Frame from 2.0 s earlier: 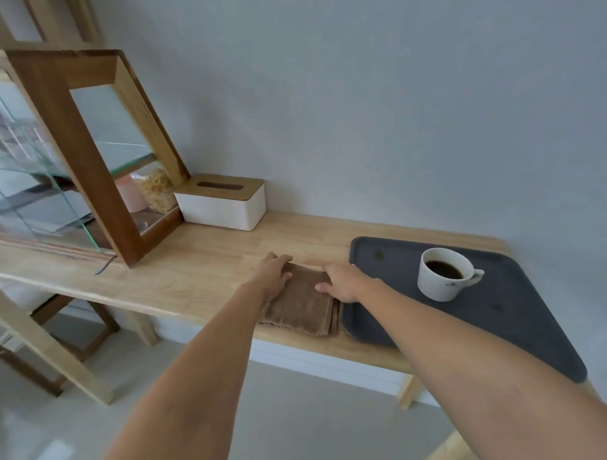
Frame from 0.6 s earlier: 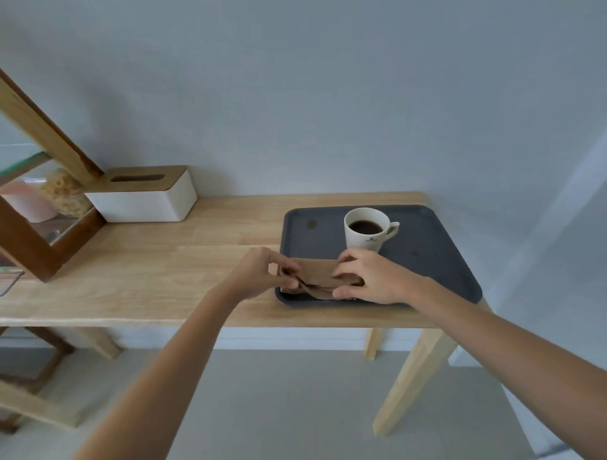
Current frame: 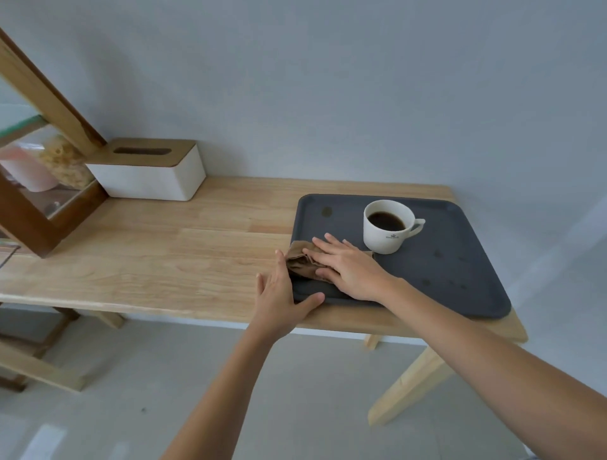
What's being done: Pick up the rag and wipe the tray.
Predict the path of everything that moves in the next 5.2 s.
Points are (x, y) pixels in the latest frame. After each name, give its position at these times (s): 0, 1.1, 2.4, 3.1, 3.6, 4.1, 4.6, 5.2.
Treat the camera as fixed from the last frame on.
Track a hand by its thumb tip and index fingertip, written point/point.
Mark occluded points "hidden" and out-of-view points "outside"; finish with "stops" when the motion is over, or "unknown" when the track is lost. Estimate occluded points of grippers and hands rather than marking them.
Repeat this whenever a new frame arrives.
brown cloth rag: (313, 261) (325, 231) (413, 280) (438, 282) (454, 282) stops
white coffee cup: (387, 227) (387, 227) (387, 227) (387, 227) (387, 227) (384, 219) (331, 196) (333, 193)
left hand: (322, 290)/(275, 248) (323, 290)/(281, 248) (321, 289)/(283, 244) (350, 291)/(297, 249) (378, 247)/(345, 214) (388, 236)/(368, 210) (333, 208)/(316, 187) (353, 250)/(318, 227)
right hand: (318, 268)/(306, 246) (318, 239)/(312, 203) (418, 282)/(390, 263) (437, 288)/(417, 269) (440, 234)/(437, 211) (401, 228)/(395, 203) (347, 206)/(342, 186) (409, 237)/(398, 214)

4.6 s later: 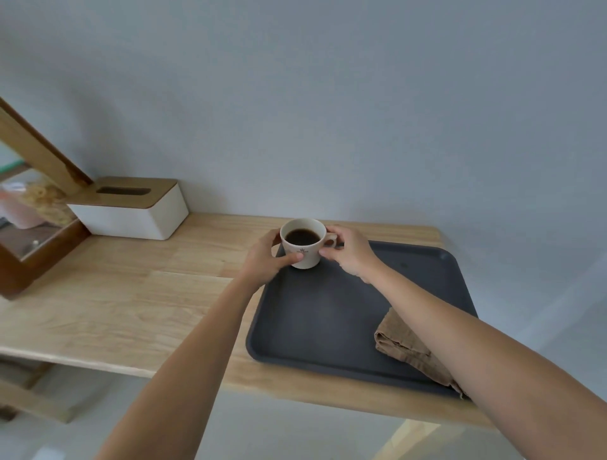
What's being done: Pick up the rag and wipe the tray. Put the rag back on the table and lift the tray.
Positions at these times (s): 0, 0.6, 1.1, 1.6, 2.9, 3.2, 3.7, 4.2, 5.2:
brown cloth rag: (413, 348) (413, 348) (374, 314) (399, 266) (424, 314) (393, 321) (430, 296) (386, 323) (252, 305)
left hand: (304, 257)/(290, 233) (320, 307)/(288, 276) (339, 340)/(305, 293) (339, 336)/(303, 293) (338, 334)/(304, 294) (337, 333)/(302, 293) (338, 334)/(303, 292) (334, 330)/(302, 290) (258, 264)/(268, 253)
right hand: (321, 253)/(317, 231) (379, 296)/(368, 268) (352, 317)/(340, 290) (383, 266)/(377, 246) (403, 305)/(410, 276) (385, 325)/(368, 294) (419, 291)/(404, 263) (375, 322)/(369, 295) (265, 250)/(249, 238)

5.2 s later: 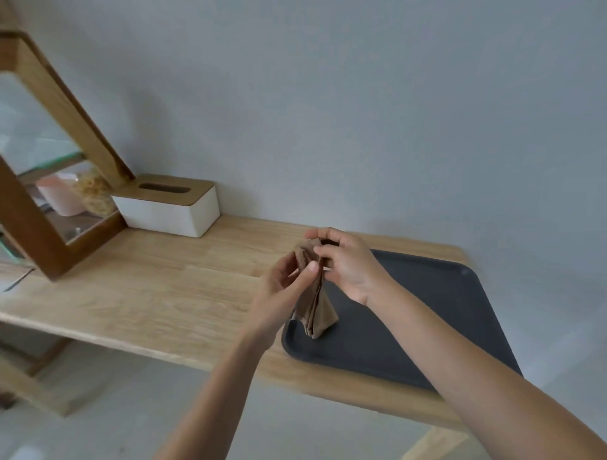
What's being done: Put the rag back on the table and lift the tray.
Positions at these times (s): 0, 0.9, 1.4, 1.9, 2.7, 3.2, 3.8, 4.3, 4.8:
brown cloth rag: (314, 296) (236, 310) (256, 307) (256, 307) (256, 307) (256, 307) (256, 307) hidden hidden
white coffee cup: (339, 250) (339, 250) (339, 250) (342, 253) (408, 286) hidden hidden hidden hidden
dark gray tray: (403, 314) (403, 314) (403, 314) (403, 314) (403, 314) (404, 322) (443, 337) outside hidden
left hand: (315, 262)/(320, 253) (232, 300)/(239, 275) (304, 256)/(294, 233) (333, 267)/(331, 250) (399, 302)/(389, 275) (317, 281)/(313, 267) (354, 276)/(353, 268) (552, 317)/(550, 314) outside
right hand: (316, 251)/(302, 238) (262, 309)/(256, 306) (379, 245)/(376, 240) (374, 254)/(361, 245) (444, 292)/(429, 279) (503, 319)/(500, 306) (570, 352)/(564, 340) outside unknown

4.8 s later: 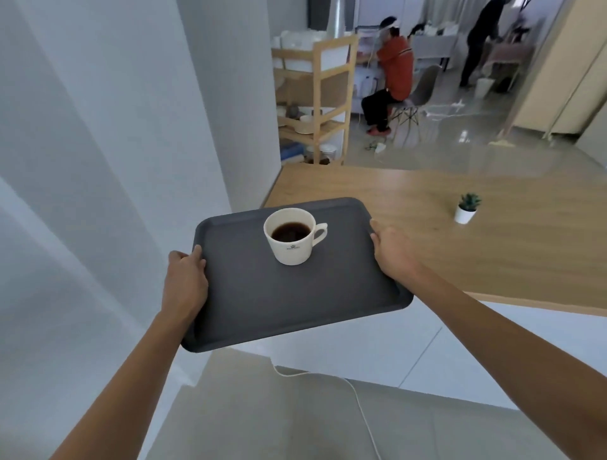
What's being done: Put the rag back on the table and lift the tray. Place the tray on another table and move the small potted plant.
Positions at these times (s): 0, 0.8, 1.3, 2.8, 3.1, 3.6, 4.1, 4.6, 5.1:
dark gray tray: (292, 272) (359, 215) (363, 213) stops
small succulent in white pot: (467, 209) (467, 209) (467, 209) (457, 201) (428, 156) (309, 153) (286, 163) stops
left hand: (199, 256)/(198, 247) (308, 195)/(307, 189) (317, 197)/(314, 193) (446, 193)/(453, 197) (415, 149)/(424, 152) (298, 150)/(304, 154) (277, 160)/(284, 163) (288, 157)/(290, 166) (337, 211)/(332, 202)
right hand: (376, 232)/(372, 228) (420, 209)/(423, 204) (416, 206)/(418, 200) (473, 204)/(464, 201) (445, 157)/(435, 155) (320, 148)/(313, 151) (295, 161)/(290, 166) (314, 144)/(314, 151) (390, 197)/(392, 191)

